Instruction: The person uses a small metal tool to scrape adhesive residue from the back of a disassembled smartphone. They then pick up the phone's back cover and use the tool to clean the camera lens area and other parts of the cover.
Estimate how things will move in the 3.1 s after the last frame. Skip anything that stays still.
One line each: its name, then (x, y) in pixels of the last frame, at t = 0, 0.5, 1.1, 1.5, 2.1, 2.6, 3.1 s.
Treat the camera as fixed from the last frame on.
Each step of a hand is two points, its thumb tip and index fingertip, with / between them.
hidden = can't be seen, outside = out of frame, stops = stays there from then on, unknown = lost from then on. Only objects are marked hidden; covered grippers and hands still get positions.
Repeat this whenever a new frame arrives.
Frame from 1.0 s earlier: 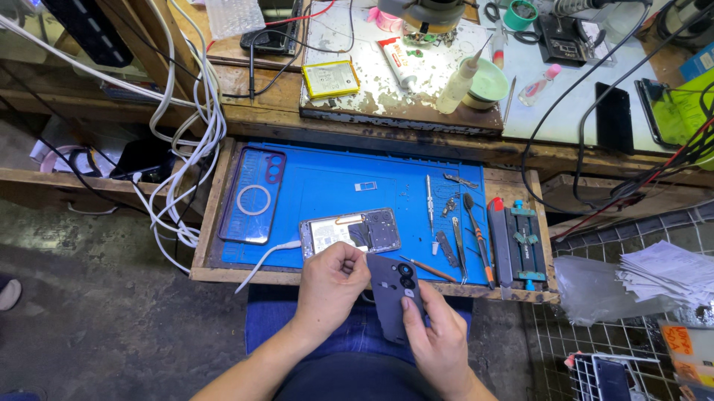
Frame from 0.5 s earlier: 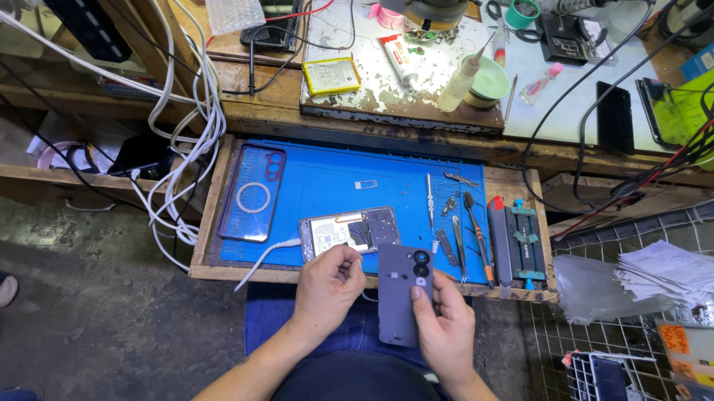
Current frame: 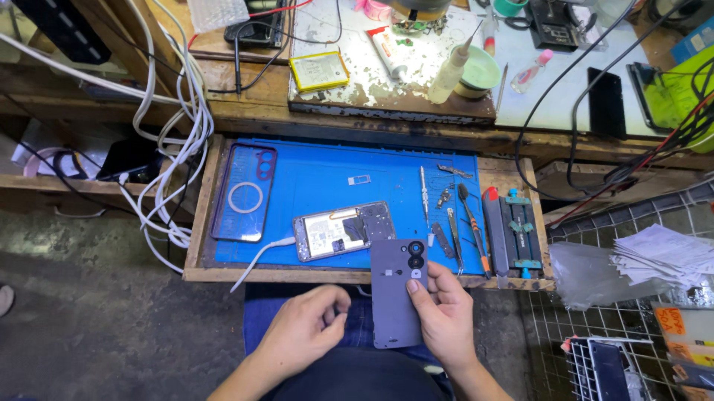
dark purple phone back cover with camera lenses: (398, 293) (382, 299) (385, 305) (387, 307) (396, 248) stops
left hand: (342, 320)/(342, 309) (349, 267)/(350, 273) (343, 270)/(341, 271) (296, 256)/(302, 265) (340, 312)/(337, 310) (365, 293)/(367, 291) (366, 295)/(370, 290)
right hand: (413, 283)/(411, 261) (395, 296)/(394, 272) (397, 300)/(395, 276) (399, 298)/(395, 274) (419, 244)/(422, 229) (410, 251)/(414, 233) (415, 253)/(419, 236)

